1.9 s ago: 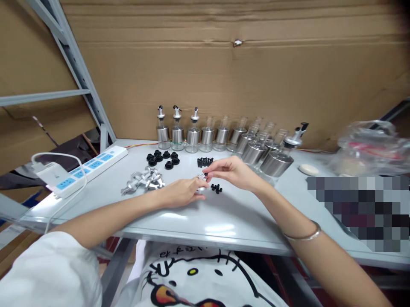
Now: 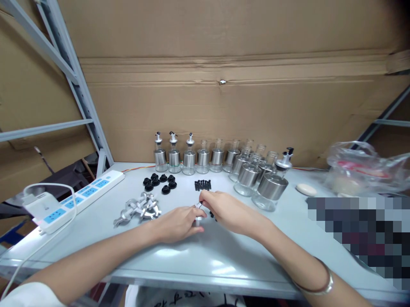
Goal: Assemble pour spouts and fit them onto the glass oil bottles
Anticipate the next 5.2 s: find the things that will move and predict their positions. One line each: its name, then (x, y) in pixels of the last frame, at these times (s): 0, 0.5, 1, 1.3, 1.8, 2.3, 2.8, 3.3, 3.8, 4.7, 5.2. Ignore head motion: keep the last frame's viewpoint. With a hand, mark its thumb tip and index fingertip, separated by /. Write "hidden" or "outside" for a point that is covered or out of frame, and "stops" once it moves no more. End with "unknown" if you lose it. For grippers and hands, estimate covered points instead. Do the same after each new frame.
silver metal pour spout: (199, 212) (199, 214) (199, 215) (199, 218) (198, 217) (197, 220) (198, 222) (199, 200) (205, 195) (207, 192) (208, 198)
black ribbed rubber stopper: (154, 177) (154, 177) (154, 177) (154, 177) (154, 177) (154, 177) (154, 177) (154, 177) (154, 177) (151, 172) (187, 198)
small black spout plug: (202, 202) (202, 204) (202, 205) (203, 205) (203, 206) (203, 206) (205, 200) (207, 192) (212, 187) (216, 186) (220, 197)
left hand: (202, 229)/(203, 220) (202, 230)/(203, 221) (200, 230)/(203, 223) (200, 229)/(201, 224) (197, 223)/(201, 222) (200, 227)/(201, 223) (203, 238)/(207, 225) (177, 189)/(180, 181) (147, 176)/(152, 177) (146, 173)/(154, 169) (178, 204)/(172, 212)
right hand: (211, 205)/(209, 210) (210, 207)/(211, 212) (204, 205)/(211, 214) (202, 205)/(213, 216) (199, 203)/(211, 216) (200, 202)/(207, 218) (202, 205)/(193, 210) (207, 191)/(203, 194) (211, 184)/(209, 188) (211, 179)/(212, 186) (213, 184)/(215, 194)

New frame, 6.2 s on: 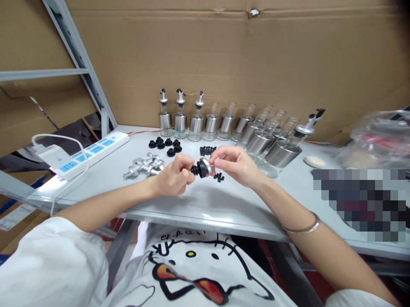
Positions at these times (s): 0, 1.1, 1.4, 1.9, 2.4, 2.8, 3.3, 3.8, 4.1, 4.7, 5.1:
silver metal pour spout: (207, 166) (202, 177) (201, 177) (200, 177) (200, 170) (204, 164) (202, 159) (201, 161) hidden hidden hidden
black ribbed rubber stopper: (199, 170) (194, 176) (194, 176) (195, 176) (195, 169) (204, 169) (200, 163) (199, 165) (198, 163) (199, 168) (198, 167)
left hand: (189, 174)/(185, 181) (194, 179)/(178, 179) (196, 185)/(179, 177) (199, 184)/(185, 176) (194, 175)/(190, 175) (195, 171)/(197, 159) (197, 157)/(201, 157) (202, 163)/(204, 161) (201, 161)/(197, 158) (201, 175)/(199, 163) (199, 176)/(206, 167)
right hand: (213, 164)/(211, 163) (204, 179)/(210, 174) (203, 179)/(209, 174) (203, 178)/(210, 173) (202, 171)/(208, 169) (204, 159)/(205, 164) (205, 158)/(208, 163) (202, 166)/(201, 163) (202, 167)/(199, 162) (202, 175)/(199, 166) (201, 175)/(201, 170)

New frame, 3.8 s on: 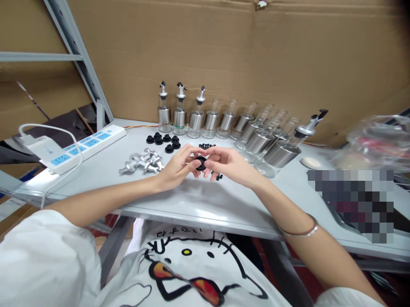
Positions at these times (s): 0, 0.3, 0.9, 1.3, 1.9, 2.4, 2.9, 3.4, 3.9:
silver metal pour spout: (201, 159) hidden hidden hidden hidden (195, 182) (196, 182) hidden hidden
black ribbed rubber stopper: (201, 163) (200, 161) (200, 166) (199, 166) (197, 172) (195, 177) (195, 177) (194, 178) (191, 181)
left hand: (202, 161)/(204, 158) (202, 158)/(197, 155) (201, 173)/(198, 161) (199, 174)/(206, 165) (200, 179)/(204, 176) (194, 185)/(202, 184) (191, 185)/(202, 185) (192, 187)/(200, 186) (189, 187)/(199, 188)
right hand: (202, 164)/(201, 161) (202, 165)/(199, 159) (201, 173)/(198, 164) (201, 173)/(200, 168) (201, 179)/(205, 175) (199, 184)/(203, 178) (200, 184)/(199, 179) (194, 182)/(195, 178) (193, 180)/(195, 179)

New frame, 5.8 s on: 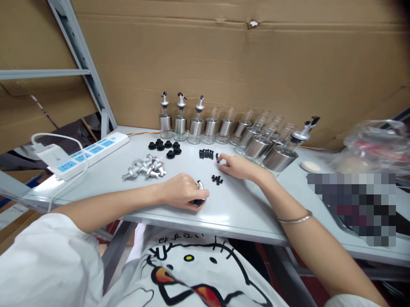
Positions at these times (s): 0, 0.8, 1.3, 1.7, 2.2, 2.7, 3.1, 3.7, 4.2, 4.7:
silver metal pour spout: (200, 187) (203, 185) (202, 189) (199, 186) (199, 184) (199, 173) (196, 170) (197, 170) (195, 164) (193, 164)
black ribbed rubber stopper: (199, 202) (201, 195) (199, 200) (197, 196) (197, 192) (196, 181) (194, 179) (195, 178) (193, 172) (191, 171)
black plastic lever cap: (217, 158) (228, 164) (228, 165) (206, 165) (201, 170) (201, 163) (203, 160) (202, 163) (203, 175) (213, 172)
small black spout plug: (199, 182) (201, 173) (200, 180) (198, 175) hidden hidden hidden hidden hidden hidden
left hand: (202, 199)/(199, 199) (207, 202)/(206, 189) (208, 200)/(202, 194) (205, 191)/(202, 190) (204, 190)/(206, 181) (201, 182)/(203, 155) (200, 179)/(202, 153) (201, 179)/(202, 152) (200, 174)/(199, 157) (193, 174)/(197, 153)
right hand: (221, 166)/(218, 163) (233, 168)/(233, 168) (237, 167)/(234, 169) (209, 168)/(217, 167) (204, 180)/(213, 175) (202, 171)/(211, 169) (204, 164)/(212, 166) (204, 168)/(211, 169) (207, 173)/(208, 175) (220, 166)/(214, 168)

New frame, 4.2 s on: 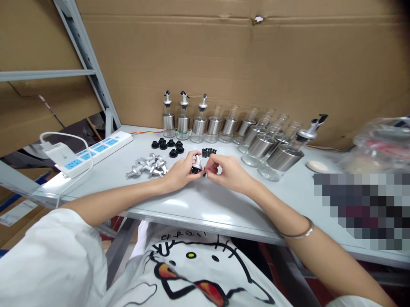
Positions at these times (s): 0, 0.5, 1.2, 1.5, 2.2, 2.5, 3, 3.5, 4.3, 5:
black plastic lever cap: (206, 173) (216, 171) (206, 156) (205, 157) (203, 158) (204, 159) (204, 162) (205, 163) (203, 160) (203, 159)
left hand: (203, 172)/(201, 156) (196, 172)/(199, 152) (199, 176)/(202, 151) (199, 177)/(202, 153) (200, 177)/(203, 153) (200, 176)/(201, 155) (202, 178)/(200, 158) (202, 181)/(201, 161) (202, 179)/(203, 157) (202, 177)/(200, 155)
right hand: (210, 172)/(211, 173) (223, 165)/(217, 167) (212, 162)/(213, 164) (208, 161)/(213, 164) (206, 160)/(214, 167) (203, 162)/(211, 170) (198, 174)/(210, 173) (200, 176)/(209, 173) (200, 175)/(208, 179) (200, 174)/(208, 173)

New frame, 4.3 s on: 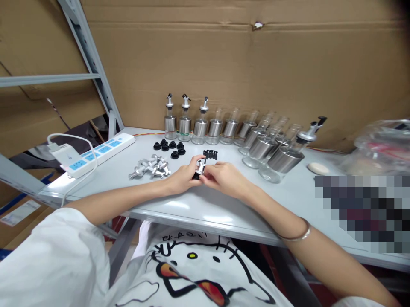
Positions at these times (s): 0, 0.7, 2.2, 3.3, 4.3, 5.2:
silver metal pour spout: (201, 168) (200, 167) (205, 167) (211, 169) (230, 152) (278, 138)
black ribbed rubber stopper: (196, 176) (195, 174) hidden hidden (224, 148) (236, 150)
black plastic lever cap: (204, 161) (204, 161) (211, 166) hidden hidden (283, 132)
glass oil bottle with steel sleeve: (215, 130) (215, 130) (215, 130) (215, 130) (215, 130) (218, 139)
left hand: (203, 181)/(204, 159) (203, 178)/(202, 156) (202, 165)/(204, 158) (208, 171)/(201, 169) (202, 126)/(208, 120) (220, 101)/(220, 99)
right hand: (202, 176)/(210, 180) (202, 175)/(209, 174) (206, 173)/(208, 167) (209, 173)/(205, 170) (222, 149)/(218, 144) (251, 148)/(244, 131)

